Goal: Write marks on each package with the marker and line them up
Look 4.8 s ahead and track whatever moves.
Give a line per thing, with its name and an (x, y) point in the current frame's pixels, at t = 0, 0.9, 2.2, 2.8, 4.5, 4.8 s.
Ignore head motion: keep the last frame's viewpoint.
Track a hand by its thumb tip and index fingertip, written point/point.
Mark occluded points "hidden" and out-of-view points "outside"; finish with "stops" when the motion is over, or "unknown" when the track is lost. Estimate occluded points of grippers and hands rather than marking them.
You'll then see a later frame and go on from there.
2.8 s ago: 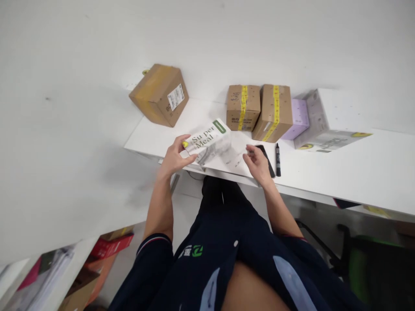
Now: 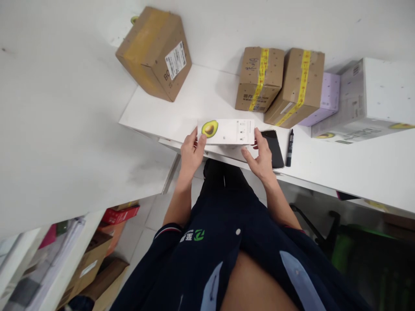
black marker: (290, 148) (290, 148) (300, 148) (260, 137) hidden (295, 154)
left hand: (204, 136)/(204, 130) (220, 146)/(218, 138) (218, 146)/(222, 138) stops
right hand: (242, 150)/(254, 126) (241, 149)/(254, 126) (304, 146)/(298, 140) (257, 120)/(249, 117) unknown

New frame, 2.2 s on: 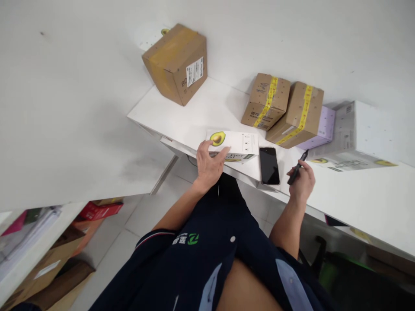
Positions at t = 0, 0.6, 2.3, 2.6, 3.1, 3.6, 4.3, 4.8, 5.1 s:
black smartphone: (269, 165) (269, 165) (269, 165) (269, 165) (268, 162) (256, 172) (238, 175) stops
black marker: (298, 168) (272, 146) hidden (293, 171) (289, 169) stops
left hand: (222, 154)/(227, 147) (223, 154)/(226, 148) (222, 154)/(226, 148) (223, 154)/(226, 148) (223, 162)/(224, 154) (241, 182)/(250, 169) (223, 174)/(233, 167) (220, 172)/(229, 168) (219, 171)/(227, 166)
right hand: (301, 166)/(296, 160) (264, 136)/(256, 132) unknown

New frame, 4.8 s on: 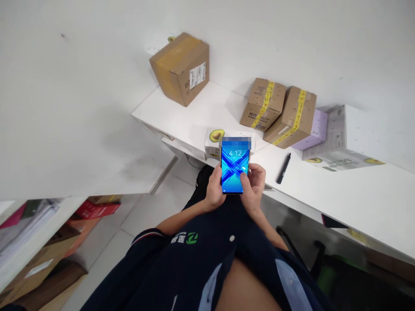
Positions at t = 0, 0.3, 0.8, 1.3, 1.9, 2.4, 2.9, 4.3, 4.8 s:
small white Super Meal box: (220, 139) (220, 139) (220, 139) (220, 139) (230, 143) (207, 105) hidden (200, 83) (200, 83)
short cardboard box with yellow tape: (263, 105) (263, 105) (263, 105) (263, 105) (263, 105) (263, 105) (263, 105) (227, 136) (230, 139)
black smartphone: (235, 167) (234, 165) (234, 165) (248, 158) (264, 164) (265, 161) stops
left hand: (219, 166)/(227, 163) (218, 165)/(225, 161) (218, 164)/(226, 163) (234, 170)/(244, 158) (214, 156)/(202, 121) (211, 121)/(187, 100) unknown
right hand: (242, 173)/(249, 167) (241, 172)/(248, 166) (240, 173)/(247, 166) (232, 182)/(251, 158) (256, 172)/(275, 163) (256, 169)/(271, 162) (258, 172)/(268, 165) (256, 161)/(259, 153) (251, 147)/(256, 136)

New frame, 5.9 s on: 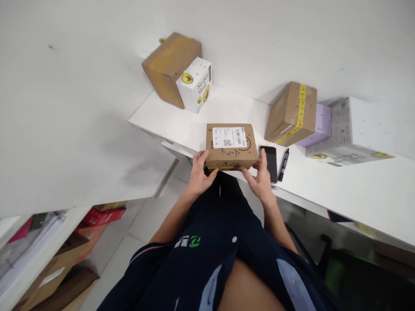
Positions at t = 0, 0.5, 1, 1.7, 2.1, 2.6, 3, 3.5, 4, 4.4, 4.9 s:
short cardboard box with yellow tape: (231, 146) (230, 146) (235, 139) (222, 143) (234, 145) (238, 144) stops
black marker: (283, 165) (283, 165) (283, 165) (283, 165) (283, 165) (283, 165) (283, 165) (283, 165) (285, 163) (293, 162) (275, 150)
left hand: (218, 169)/(207, 151) (225, 170)/(220, 153) (224, 168)/(221, 167) (226, 168)/(226, 157) (236, 168)/(241, 158) (226, 158)/(218, 146) (223, 147)/(215, 131) (225, 151)/(217, 130) stops
right hand: (242, 170)/(259, 148) (237, 168)/(242, 154) (245, 165)/(251, 163) (240, 165)/(236, 162) (243, 169)/(239, 174) (245, 161)/(250, 149) (244, 162)/(244, 152) (245, 162)/(245, 152) (284, 164)/(287, 157) (295, 159)/(292, 153) (262, 146)/(261, 145)

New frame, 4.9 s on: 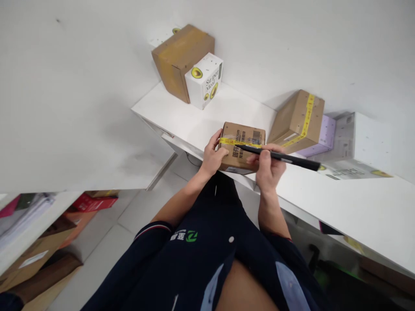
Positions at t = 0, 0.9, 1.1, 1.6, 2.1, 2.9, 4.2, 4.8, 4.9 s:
short cardboard box with yellow tape: (243, 148) (242, 147) (242, 147) (243, 147) (242, 147) (244, 139) (250, 137) stops
black smartphone: (269, 168) (269, 168) (269, 168) (269, 168) (269, 168) (266, 167) (234, 165) (242, 169) (242, 169)
black marker: (279, 156) (266, 155) (268, 156) (267, 156) (304, 177) (292, 178) stops
left hand: (226, 150)/(223, 128) (226, 148)/(223, 128) (227, 147)/(223, 128) (226, 148)/(223, 129) (225, 148)/(223, 129) (229, 134)/(223, 121) unknown
right hand: (266, 151)/(265, 149) (248, 153)/(247, 151) (250, 153)/(249, 150) (249, 152)/(249, 150) (297, 168)/(299, 163) (264, 173)/(277, 160) (240, 180)/(251, 163) (253, 179)/(256, 171) (253, 179)/(256, 171)

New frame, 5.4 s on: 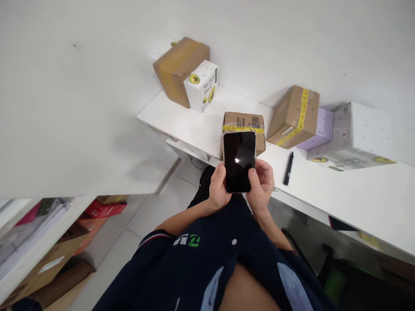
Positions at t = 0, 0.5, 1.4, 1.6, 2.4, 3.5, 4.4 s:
short cardboard box with yellow tape: (244, 129) (244, 129) (244, 129) (244, 129) (241, 129) (225, 89) (225, 89)
long cardboard box with yellow tape: (294, 117) (294, 117) (294, 117) (294, 117) (294, 117) (294, 115) (235, 136)
black smartphone: (239, 162) (239, 161) (271, 166) stops
left hand: (224, 164)/(232, 165) (222, 161)/(229, 164) (254, 182)/(264, 171) (245, 182)/(247, 172) (224, 146)/(221, 139) (261, 132)/(268, 116) (218, 168)/(201, 130)
right hand: (250, 169)/(254, 162) (249, 170)/(255, 162) (246, 184)/(270, 162) unknown

